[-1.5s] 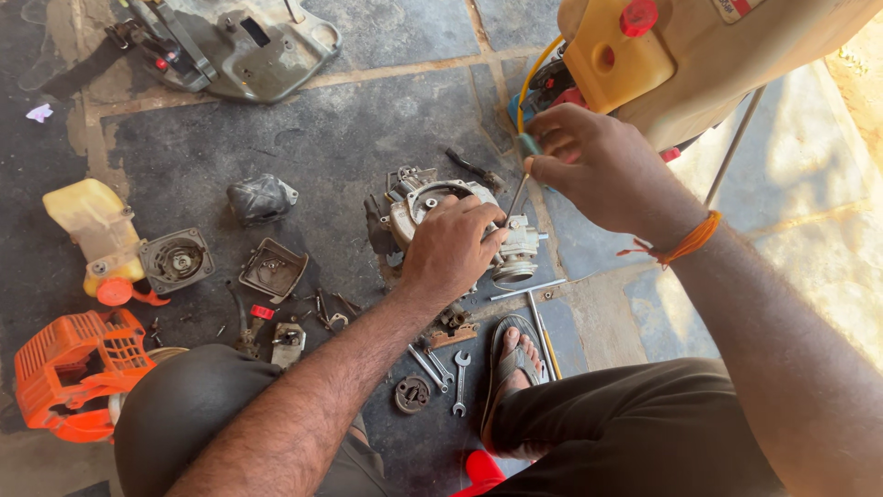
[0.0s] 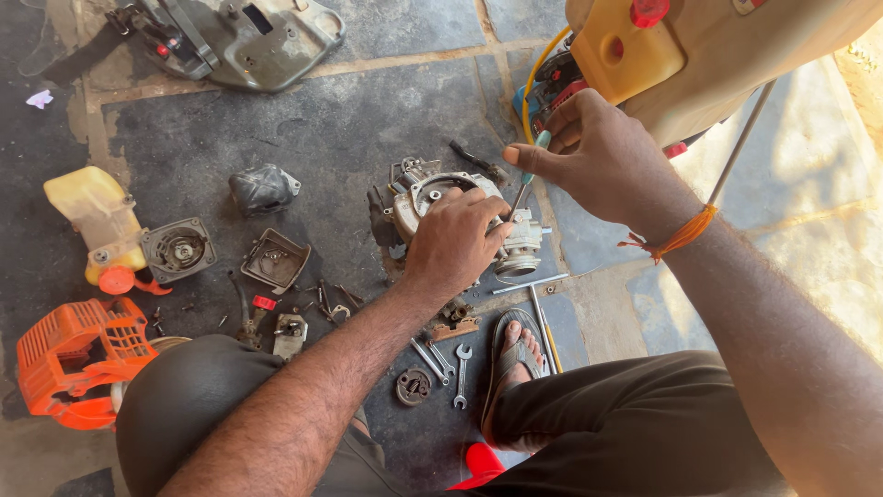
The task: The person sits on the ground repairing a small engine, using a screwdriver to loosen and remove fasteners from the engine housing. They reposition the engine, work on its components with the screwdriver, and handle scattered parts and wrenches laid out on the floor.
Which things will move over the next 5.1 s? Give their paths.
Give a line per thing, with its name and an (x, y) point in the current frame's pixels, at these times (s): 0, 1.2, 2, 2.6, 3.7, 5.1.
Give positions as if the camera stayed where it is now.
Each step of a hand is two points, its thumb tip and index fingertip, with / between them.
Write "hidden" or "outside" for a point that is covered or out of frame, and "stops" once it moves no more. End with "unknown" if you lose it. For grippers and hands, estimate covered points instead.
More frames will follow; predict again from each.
right hand: (506, 159)/(562, 128) (543, 155)/(524, 149) (535, 147)/(541, 107) (545, 144)/(525, 128) (563, 98)/(568, 99) (517, 200)/(515, 183)

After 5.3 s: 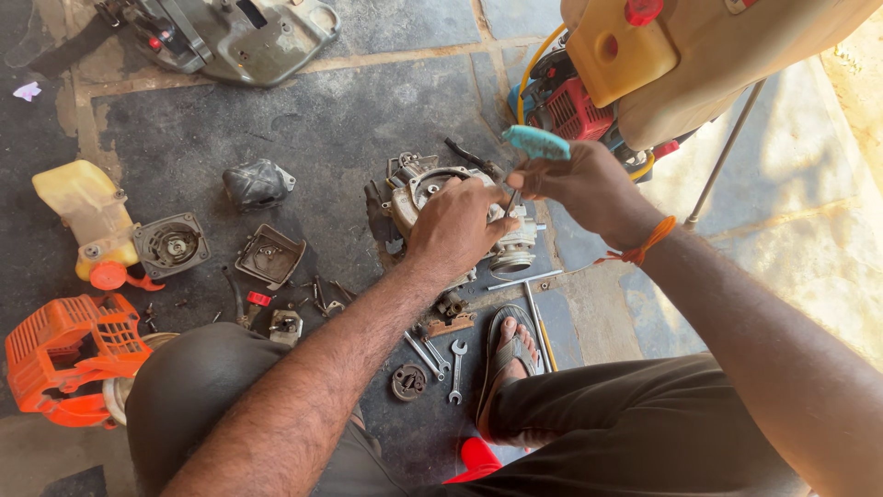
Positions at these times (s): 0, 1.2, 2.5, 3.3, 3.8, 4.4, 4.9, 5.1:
teal T-handle driver: (531, 155) (570, 155) (532, 167) (487, 170) (484, 166) stops
left hand: (515, 232)/(502, 210) (469, 220)/(445, 210) (413, 171)/(404, 172) (424, 257)/(387, 203) (424, 251)/(385, 192) (421, 254)/(381, 196) (419, 251)/(379, 202) (418, 239)/(381, 209)
right hand: (515, 184)/(510, 170) (563, 179)/(557, 164) (518, 175)/(527, 199) (471, 184)/(501, 203) (473, 180)/(498, 194) (471, 184)/(499, 187) (467, 183)/(500, 185) (472, 174)/(500, 183)

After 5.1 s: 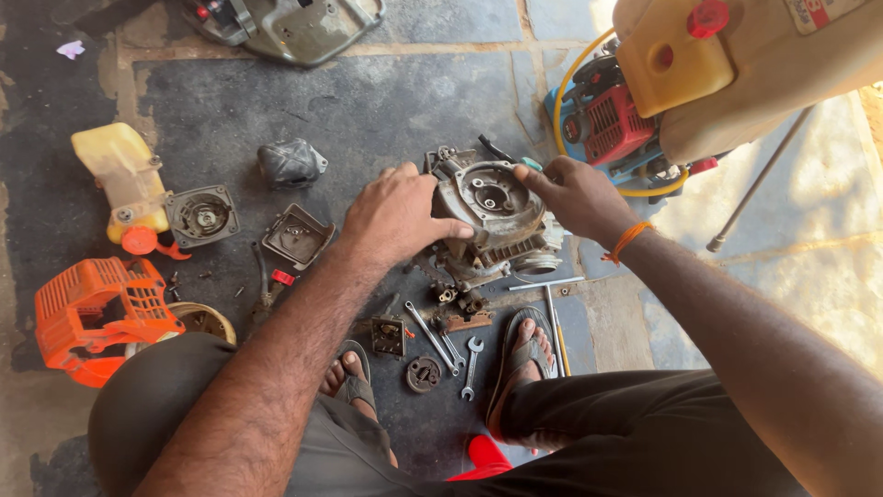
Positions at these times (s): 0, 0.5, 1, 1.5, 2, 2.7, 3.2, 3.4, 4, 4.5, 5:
silver engine housing: (487, 211) (464, 220) (470, 223) (487, 220) (479, 220) stops
teal T-handle driver: (531, 167) (562, 194) (579, 267) (517, 285) (497, 278) (500, 273) (494, 273) (493, 274) (490, 267) (495, 265) (532, 255)
left hand: (468, 234)/(431, 200) (456, 160)/(458, 170) (479, 249)/(470, 217) (490, 245)/(482, 214) (485, 244)/(476, 212) (488, 243)/(480, 213) (487, 242)/(480, 216) (489, 243)/(481, 216) (481, 230)/(474, 215) (482, 247)/(471, 214) (499, 241)/(483, 214)
right hand: (524, 175)/(547, 185) (562, 198)/(561, 197) (574, 240)/(565, 234) (519, 296)/(519, 296) (494, 292)/(497, 299) (497, 284)/(503, 288) (486, 284)/(492, 295) (490, 280)/(490, 296) (490, 275)/(492, 285) (495, 276)/(496, 293) (536, 266)/(539, 267)

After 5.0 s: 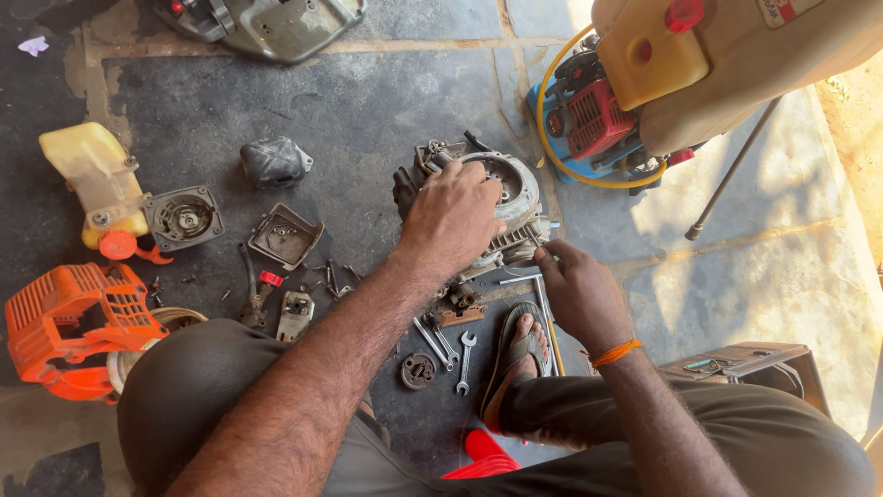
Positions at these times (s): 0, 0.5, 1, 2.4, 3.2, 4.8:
silver engine housing: (483, 204) (484, 205) (488, 205) (489, 208) (495, 209) (517, 224)
teal T-handle driver: (535, 242) (534, 236) (534, 240) (533, 240) (453, 393) hidden
left hand: (503, 228)/(486, 202) (510, 228)/(495, 199) (522, 230)/(504, 203) (518, 229)/(503, 200) (498, 191)/(467, 178) unknown
right hand: (540, 251)/(541, 254) (542, 251)/(544, 251) (548, 251)/(547, 254) (545, 249)/(547, 248) (438, 371)/(440, 365) (712, 418)/(710, 414)

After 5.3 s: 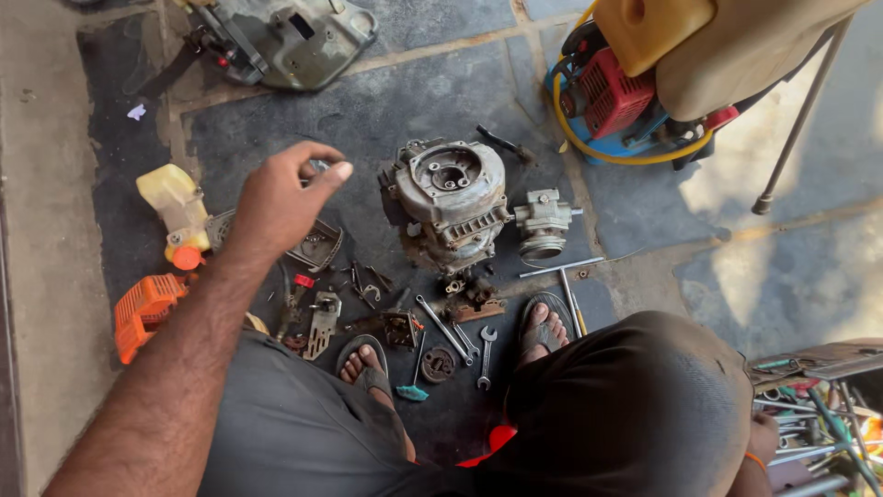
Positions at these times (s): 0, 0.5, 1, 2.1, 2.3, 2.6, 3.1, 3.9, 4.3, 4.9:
silver engine housing: (451, 197) (441, 192) (434, 189) (438, 190) (439, 189) (438, 189) (440, 188) (458, 186) stops
long green-handled screwdriver: hidden hidden (508, 300) (482, 302) (482, 300) (474, 291) (472, 292) (470, 271) (474, 279) (499, 282)
left hand: (346, 171)/(337, 159) (428, 212)/(413, 179) (415, 212)/(409, 182) (415, 210)/(410, 185) (415, 209)/(411, 184) (415, 214)/(412, 192) (412, 137)/(399, 133) (433, 157)/(406, 143) (430, 160)/(410, 149) (409, 145)/(415, 142)
right hand: (733, 386)/(744, 397) (831, 390)/(841, 377) (520, 337)/(539, 328) (496, 327)/(491, 353) (494, 325)/(495, 346) (479, 322)/(495, 327) (483, 320)/(491, 319) (478, 294)/(491, 295) (473, 305)/(485, 302) (499, 302)/(509, 299)

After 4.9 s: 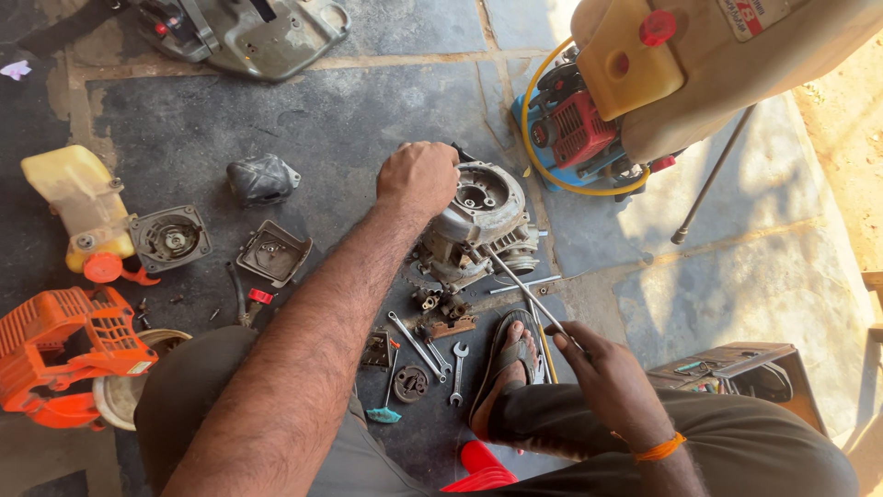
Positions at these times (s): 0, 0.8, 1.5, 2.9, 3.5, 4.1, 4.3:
long green-handled screwdriver: (549, 316) (526, 316) (528, 320) (533, 295) (538, 282) (548, 270) (540, 267)
right hand: (558, 338)/(555, 332) (532, 347)/(530, 344) (535, 345)/(529, 350) (527, 307)/(530, 297) (529, 273)/(530, 265) (539, 256)/(534, 253) (535, 256)/(533, 253)

